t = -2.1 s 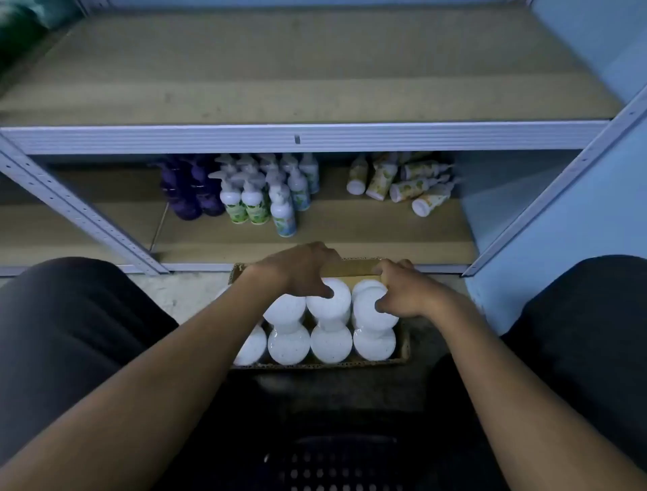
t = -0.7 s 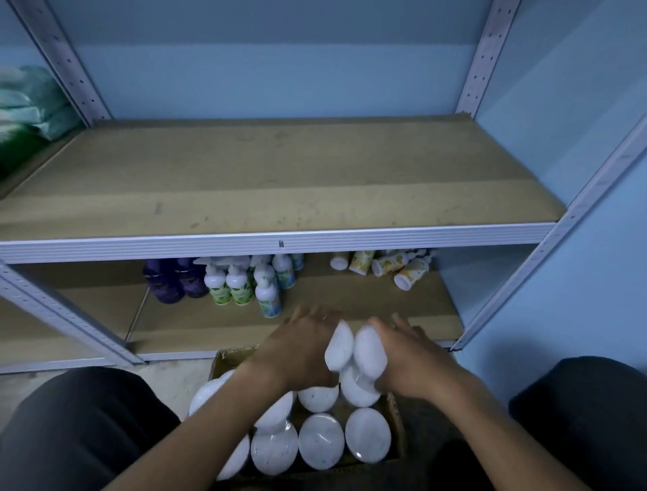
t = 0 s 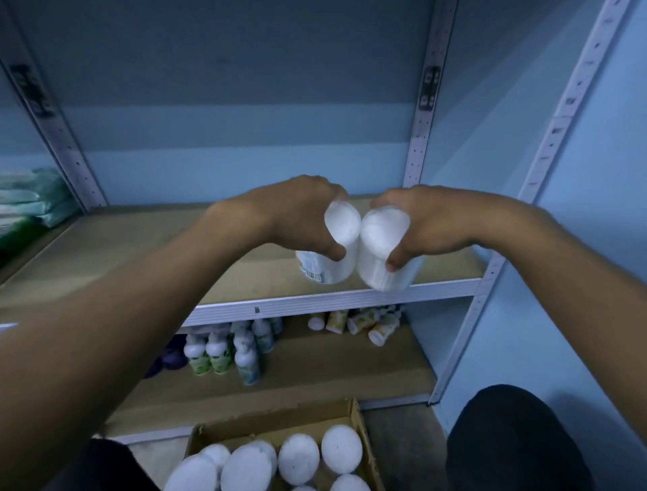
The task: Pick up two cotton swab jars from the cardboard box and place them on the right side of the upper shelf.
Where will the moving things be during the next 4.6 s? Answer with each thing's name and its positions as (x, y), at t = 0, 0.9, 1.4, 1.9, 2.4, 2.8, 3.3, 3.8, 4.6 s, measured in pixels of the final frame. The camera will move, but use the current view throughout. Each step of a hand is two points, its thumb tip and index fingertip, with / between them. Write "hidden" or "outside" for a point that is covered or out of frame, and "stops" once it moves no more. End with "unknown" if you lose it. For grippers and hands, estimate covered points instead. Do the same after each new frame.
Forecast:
white cotton swab jar: (329, 246) (375, 250) (376, 251) (373, 241) (369, 220) (370, 206) (371, 197) (372, 193) (372, 188)
white cotton swab jar: (388, 249) (426, 246) (422, 248) (414, 238) (405, 214) (403, 201) (402, 194) (401, 190) (404, 187)
left hand: (344, 255)/(349, 203) (395, 246)/(386, 213) (387, 253)/(388, 218) (376, 239)/(383, 210) (374, 218)/(377, 193) (374, 203)/(376, 181) (377, 192)/(378, 172) (377, 189)/(378, 169) (370, 214)/(371, 202)
right hand: (383, 270)/(371, 208) (418, 248)/(414, 212) (423, 259)/(408, 214) (426, 235)/(405, 215) (413, 212)/(397, 192) (409, 200)/(396, 181) (406, 193)/(395, 172) (406, 187)/(396, 167) (378, 225)/(368, 195)

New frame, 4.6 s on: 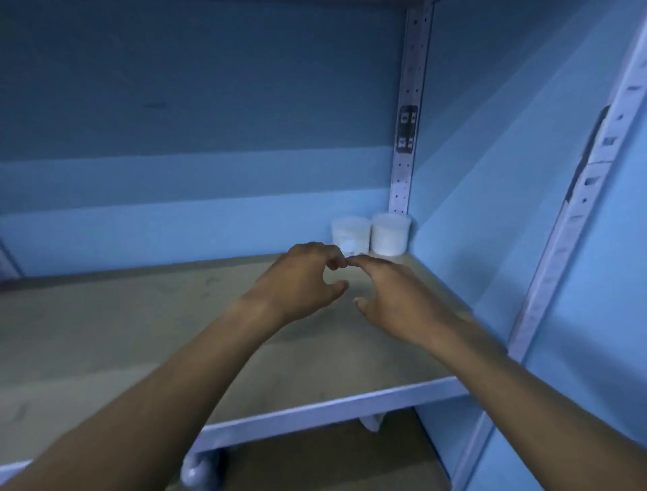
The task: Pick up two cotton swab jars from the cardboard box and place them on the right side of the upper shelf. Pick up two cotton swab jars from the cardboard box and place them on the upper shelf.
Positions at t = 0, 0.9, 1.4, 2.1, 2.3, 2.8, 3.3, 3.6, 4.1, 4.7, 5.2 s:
white cotton swab jar: hidden outside outside outside outside outside outside outside (192, 375) (224, 369) (227, 366)
white cotton swab jar: hidden outside outside outside outside outside outside outside (285, 345) (298, 353) (297, 355)
left hand: (345, 284)/(346, 267) outside outside outside outside outside outside outside/(120, 466) (235, 361)/(227, 305) (254, 362)/(253, 308) (247, 369)/(254, 297)
right hand: (356, 300)/(342, 258) outside outside outside outside outside outside outside/(177, 430) (274, 359)/(269, 268) (288, 361)/(283, 289) (294, 373)/(282, 292)

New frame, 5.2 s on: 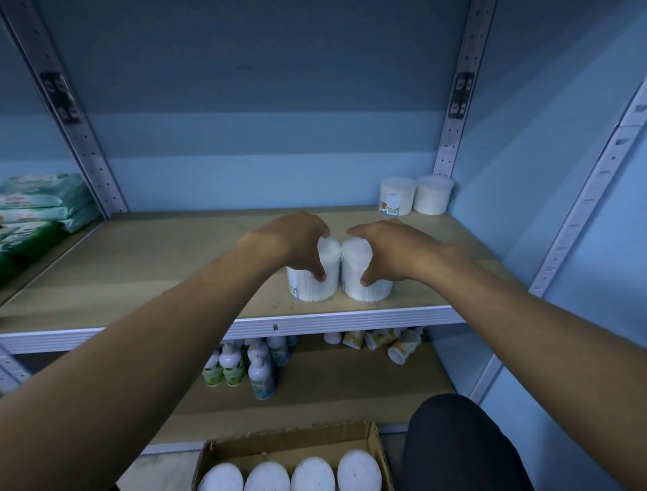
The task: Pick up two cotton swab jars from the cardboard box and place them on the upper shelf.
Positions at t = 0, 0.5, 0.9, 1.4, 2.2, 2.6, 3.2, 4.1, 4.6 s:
white cotton swab jar: (314, 272) (318, 268) (323, 252) (329, 231) (332, 210) (332, 205) stops
white cotton swab jar: (364, 270) (361, 265) (360, 248) (362, 227) (361, 206) stops
left hand: (327, 278)/(328, 230) (318, 273)/(323, 235) (324, 256)/(320, 233) (331, 232)/(326, 214) (337, 210)/(332, 191) (336, 203)/(332, 183) (333, 205)/(336, 172) (317, 291)/(318, 256) (288, 412)/(294, 374)
right hand: (360, 284)/(350, 227) (378, 262)/(354, 242) (374, 246)/(354, 228) (375, 227)/(357, 210) (370, 202)/(357, 184) (369, 198)/(358, 181) (368, 203)/(357, 171) (343, 297)/(339, 259) (348, 427)/(341, 365)

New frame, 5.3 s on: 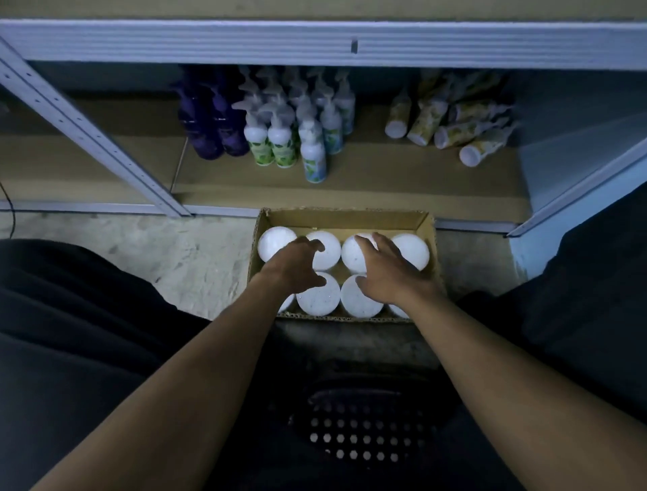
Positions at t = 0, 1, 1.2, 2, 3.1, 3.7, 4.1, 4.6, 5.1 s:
white cotton swab jar: (318, 295) (324, 290) (324, 289) (321, 266) outside outside outside outside outside
white cotton swab jar: (360, 297) (353, 291) (353, 291) (357, 263) outside outside outside outside outside
left hand: (325, 278)/(320, 243) (338, 307)/(324, 267) (337, 305)/(324, 267) (329, 285)/(323, 241) outside outside outside outside outside
right hand: (364, 275)/(359, 234) (346, 305)/(352, 270) (349, 304)/(353, 270) (355, 279)/(348, 237) outside outside outside outside outside

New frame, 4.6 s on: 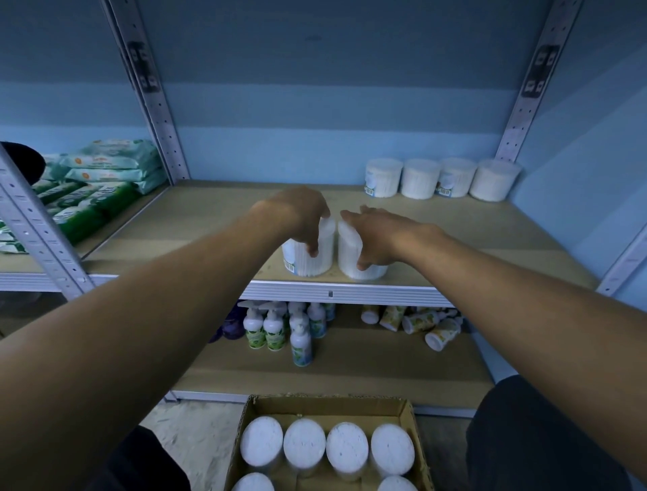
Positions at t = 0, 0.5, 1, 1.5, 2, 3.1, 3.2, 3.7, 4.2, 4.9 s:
white cotton swab jar: (309, 248) (313, 238) (315, 226) (316, 212) (314, 203) (314, 185) (315, 184) (315, 179) stops
white cotton swab jar: (360, 251) (359, 239) (356, 226) (352, 213) (348, 201) (343, 183) (343, 182) (343, 179) stops
left hand: (318, 253)/(327, 210) (320, 244)/(328, 204) (321, 227)/(328, 193) (322, 216)/(325, 184) (322, 205)/(322, 177) (319, 184)/(319, 164) (319, 182)/(320, 161) (320, 179)/(321, 157) (321, 180)/(322, 146) (311, 214)/(310, 183)
right hand: (362, 267)/(343, 208) (357, 253)/(350, 213) (354, 239)/(351, 204) (351, 223)/(347, 186) (345, 211)/(345, 184) (338, 190)/(340, 166) (337, 189)/(340, 167) (337, 185)/(341, 165) (334, 184)/(336, 143) (334, 213)/(338, 179)

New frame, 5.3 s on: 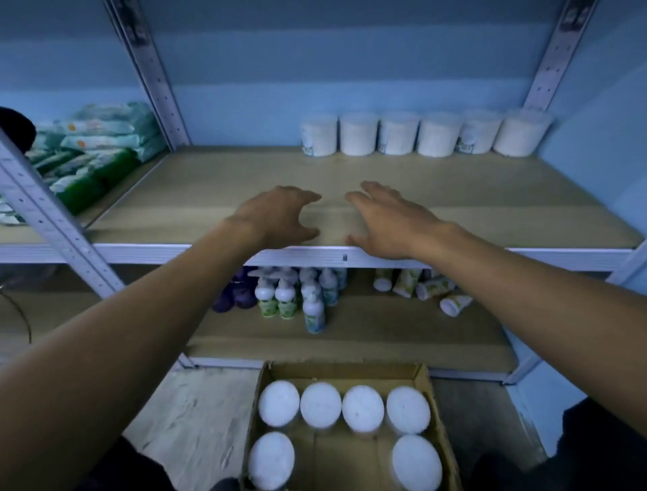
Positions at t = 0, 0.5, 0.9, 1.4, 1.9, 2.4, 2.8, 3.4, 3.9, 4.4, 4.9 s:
white cotton swab jar: (271, 461) (271, 461) (271, 461) (271, 461) (284, 454) (280, 457) (283, 459) (299, 456) (316, 432) (323, 369) (326, 222)
white cotton swab jar: (417, 464) (417, 464) (417, 464) (417, 464) (403, 460) (400, 462) (401, 461) (394, 457) (365, 431) (372, 350) (396, 253)
left hand: (319, 229)/(321, 192) (319, 290)/(322, 244) (317, 355)/(317, 308) (321, 421)/(316, 383) (301, 449)/(293, 425) (294, 474)/(294, 436) (284, 471)/(290, 437) (308, 478)/(310, 435) (333, 443)/(327, 392) (352, 357)/(336, 323) (367, 208)/(356, 166)
right hand: (346, 235)/(348, 190) (353, 295)/(349, 245) (363, 348)/(357, 298) (375, 418)/(372, 375) (392, 470)/(383, 431) (399, 472)/(389, 430) (408, 484)/(395, 434) (394, 484)/(382, 431) (366, 449)/(352, 398) (370, 362)/(355, 316) (378, 248)/(364, 210)

